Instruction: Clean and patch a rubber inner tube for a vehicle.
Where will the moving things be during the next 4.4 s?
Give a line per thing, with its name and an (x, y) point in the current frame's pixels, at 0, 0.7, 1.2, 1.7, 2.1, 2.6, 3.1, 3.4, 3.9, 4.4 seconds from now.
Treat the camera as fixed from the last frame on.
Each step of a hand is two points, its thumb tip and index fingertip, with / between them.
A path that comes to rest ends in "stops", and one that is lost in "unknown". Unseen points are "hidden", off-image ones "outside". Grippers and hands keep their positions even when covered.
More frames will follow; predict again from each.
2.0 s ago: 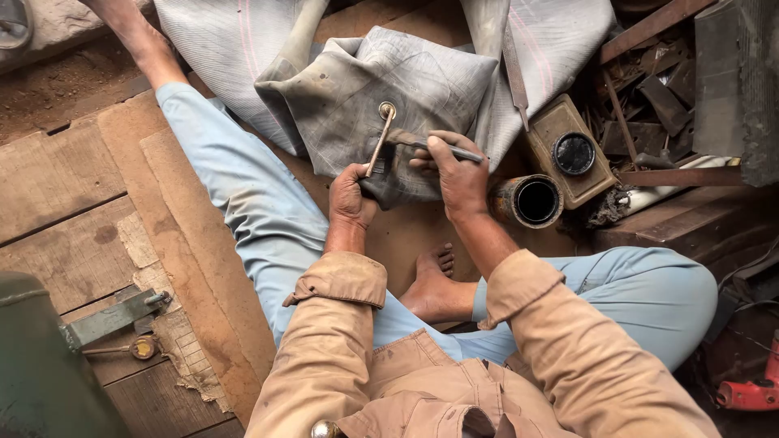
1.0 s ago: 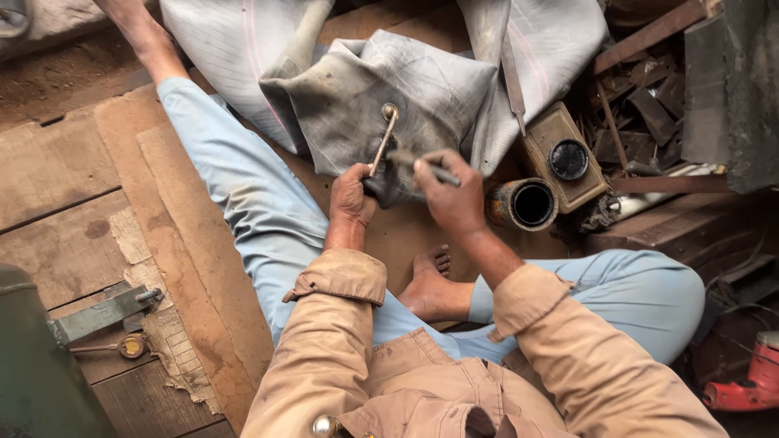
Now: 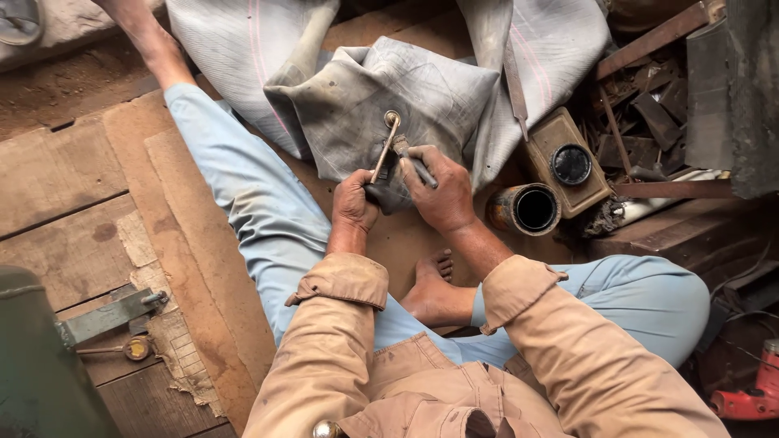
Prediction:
small paintbrush: (415, 163) (423, 165) (416, 174) (422, 174) (427, 173) (429, 178) (433, 173) (432, 173) (423, 180) (423, 169)
right hand: (402, 163)/(410, 153) (413, 161)/(416, 159) (405, 173)/(407, 168) (413, 175)/(418, 163) (421, 175)/(420, 166) (419, 177)/(419, 167) (424, 171)/(426, 164) (424, 172)/(426, 165) (415, 181)/(416, 171) (415, 171)/(414, 163)

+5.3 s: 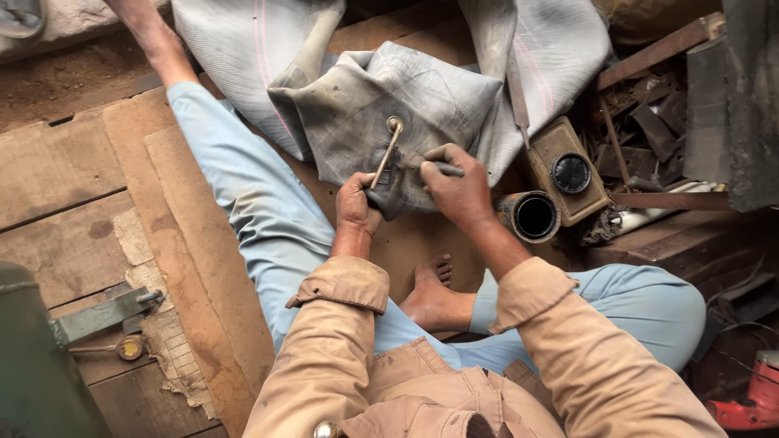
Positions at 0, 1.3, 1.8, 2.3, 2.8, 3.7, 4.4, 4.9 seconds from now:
small paintbrush: (432, 167) (426, 176) (425, 174) (432, 176) (440, 170) (442, 161) (441, 152) (441, 148)
left hand: (370, 173)/(376, 169) (371, 174)/(377, 172) (365, 157)/(377, 153) (366, 156)/(377, 155) (364, 161)/(370, 158) (352, 160)/(364, 157) (346, 161)/(366, 153) (368, 164)/(374, 156)
right hand: (424, 163)/(423, 162) (418, 172)/(420, 173) (418, 175)/(419, 167) (425, 179)/(424, 168) (438, 174)/(439, 163) (440, 161)/(437, 153) (438, 150)/(435, 143) (437, 147)/(432, 141)

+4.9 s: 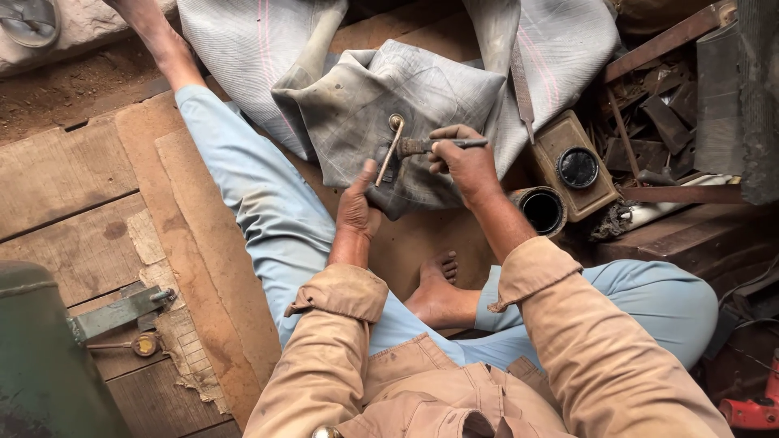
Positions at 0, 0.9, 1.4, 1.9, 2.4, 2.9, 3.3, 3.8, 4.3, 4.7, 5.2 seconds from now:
grey rubber inner tube: (392, 106) (392, 106) (393, 105) (394, 107) (394, 103) (391, 94) (389, 90) (389, 79) (394, 92) stops
small paintbrush: (441, 145) (418, 182) (416, 189) (433, 193) (469, 197) (507, 190) (515, 186) (589, 180) (485, 190) (426, 172) (433, 185)
right hand: (437, 144)/(432, 138) (411, 182)/(406, 166) (411, 198)/(405, 182) (425, 195)/(421, 178) (473, 199)/(465, 187) (543, 189)/(519, 187) (552, 179)/(519, 179) (647, 191)/(599, 192) (522, 189)/(490, 181) (442, 193)/(434, 170) (441, 201)/(437, 179)

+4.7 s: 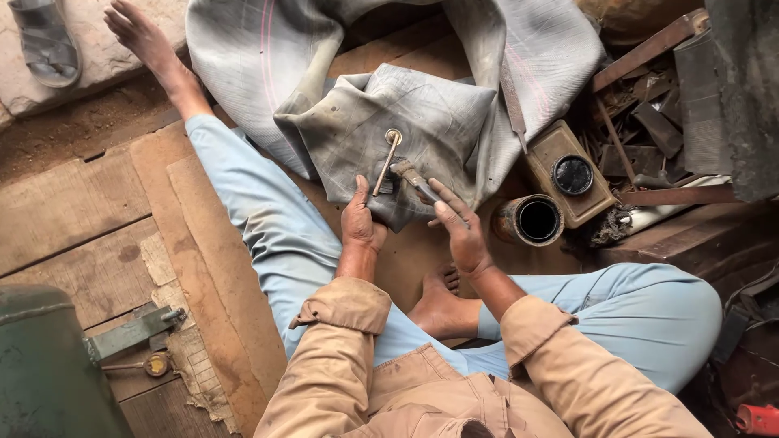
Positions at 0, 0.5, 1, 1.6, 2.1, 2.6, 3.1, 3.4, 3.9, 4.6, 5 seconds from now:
grey rubber inner tube: (391, 112) (390, 109) (391, 110) (388, 112) (390, 106) (399, 77) stops
small paintbrush: (424, 186) (431, 199) (409, 214) (437, 198) (431, 213) (636, 175) (635, 156) hidden hidden hidden hidden
round tin lid: (572, 175) (572, 175) (572, 175) (572, 175) (572, 175) (572, 175) (572, 175) (572, 175) (583, 173) (550, 222) (545, 220)
left hand: (357, 176)/(371, 169) (366, 177)/(375, 170) (357, 179)/(371, 171) (353, 181)/(370, 175) (352, 182)/(367, 180) (364, 194)/(374, 200) (467, 231)/(458, 238) (518, 222)/(499, 219) (518, 230)/(499, 224) (547, 211)/(516, 198) (556, 216)/(534, 197)
right hand: (440, 205)/(432, 183) (440, 214)/(435, 192) (411, 232)/(410, 206) (436, 203)/(435, 184) (428, 222)/(424, 204) (635, 178)/(628, 163) (642, 167)/(643, 158) (615, 173)/(642, 135) (590, 187)/(610, 129) (582, 236)/(592, 204) (570, 215)/(587, 214)

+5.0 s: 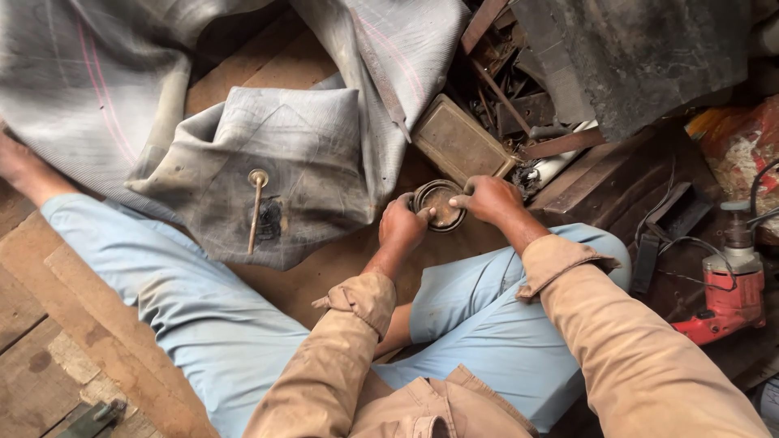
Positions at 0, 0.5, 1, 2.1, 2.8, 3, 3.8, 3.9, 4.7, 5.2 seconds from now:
small rusty glue can: (438, 207) (436, 207) (421, 208) (414, 199) stops
round tin lid: (441, 204) (438, 203) (424, 203) (420, 197) (427, 202) (427, 202) (427, 202) (427, 202) hidden hidden
red-labelled tin can: hidden hidden hidden hidden (589, 365) (607, 359) (608, 274) (550, 244) outside hidden
left hand: (433, 210)/(412, 193) (450, 240)/(410, 183) (428, 232)/(390, 188) (419, 227)/(398, 197) (429, 234)/(411, 209) (429, 223)/(406, 195) (441, 234)/(411, 176) (436, 239)/(409, 171) (417, 217)/(408, 183) (409, 205)/(401, 153)
right hand: (450, 203)/(470, 194) (447, 195)/(463, 193) (469, 108)/(525, 24) (665, 307)/(678, 298) (569, 388)/(620, 348) (601, 386)/(642, 338) (593, 330)/(703, 227) (550, 286)/(677, 210) outside outside

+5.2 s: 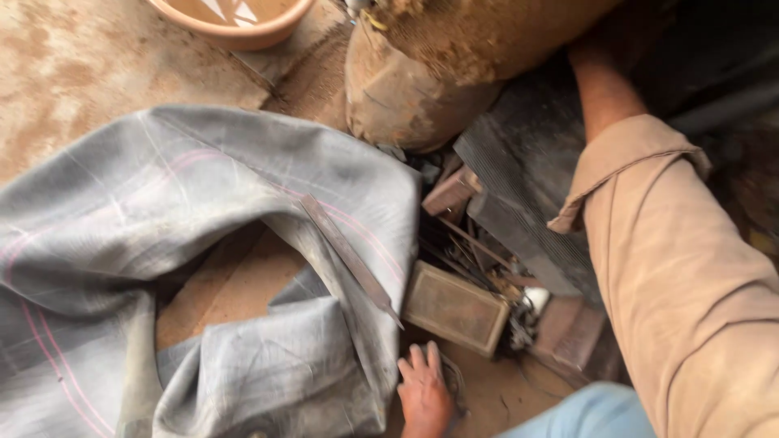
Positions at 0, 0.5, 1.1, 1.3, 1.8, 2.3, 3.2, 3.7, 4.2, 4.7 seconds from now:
small rusty glue can: (446, 380) (446, 380) (446, 380) (446, 380) (431, 369) (532, 313) (694, 213) (648, 215) (617, 217) (585, 239)
round tin lid: hidden hidden hidden hidden hidden (547, 316) (622, 246) (662, 208) (644, 215) (615, 238)
red-labelled tin can: hidden hidden hidden hidden (611, 51) hidden hidden hidden (572, 32) (519, 71)
left hand: (453, 394)/(427, 341) (453, 422)/(431, 360) (466, 425)/(431, 352) (460, 410)/(426, 338) (455, 372)/(435, 341) (556, 352)/(529, 287) (711, 245)/(719, 129) (682, 255)/(701, 124) (587, 54)/(587, 38) (550, 46)/(542, 24)
right hand: (533, 127)/(570, 70) (428, 412)/(420, 373) (495, 144)/(504, 120) (578, 58)/(614, 49) (696, 354)/(714, 341) (708, 372)/(740, 359) (602, 221)/(630, 211) (562, 244)/(612, 246) (582, 207)/(644, 220) (557, 224)/(592, 223)

